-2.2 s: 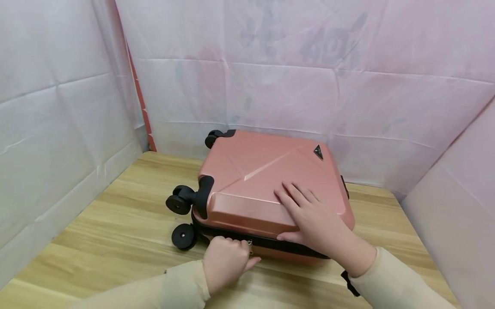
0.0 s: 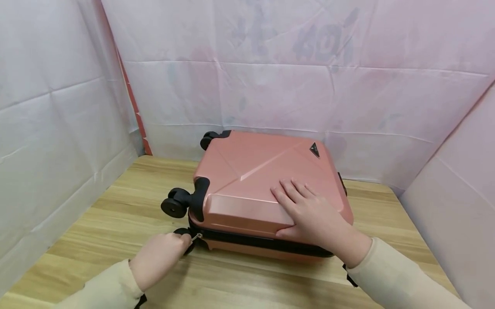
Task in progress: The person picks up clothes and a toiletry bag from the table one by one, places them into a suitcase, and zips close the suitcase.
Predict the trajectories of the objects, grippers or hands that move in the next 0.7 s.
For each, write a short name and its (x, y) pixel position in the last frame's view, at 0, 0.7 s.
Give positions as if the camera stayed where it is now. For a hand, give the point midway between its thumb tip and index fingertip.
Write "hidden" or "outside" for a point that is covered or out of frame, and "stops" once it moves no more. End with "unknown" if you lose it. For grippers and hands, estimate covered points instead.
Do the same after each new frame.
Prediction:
metal zipper pull: (196, 238) (185, 226)
left hand: (188, 248) (180, 237)

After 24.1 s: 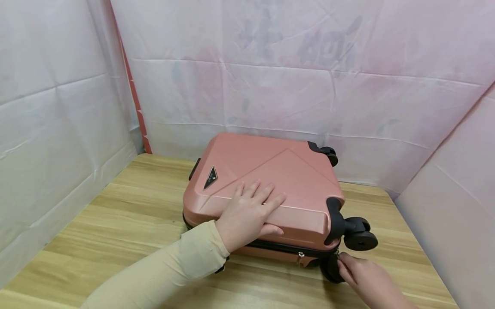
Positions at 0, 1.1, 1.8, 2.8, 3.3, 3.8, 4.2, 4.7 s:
metal zipper pull: (338, 255) (337, 256) (335, 258) (330, 259) stops
right hand: (347, 271) (347, 274) (346, 276) (343, 279) stops

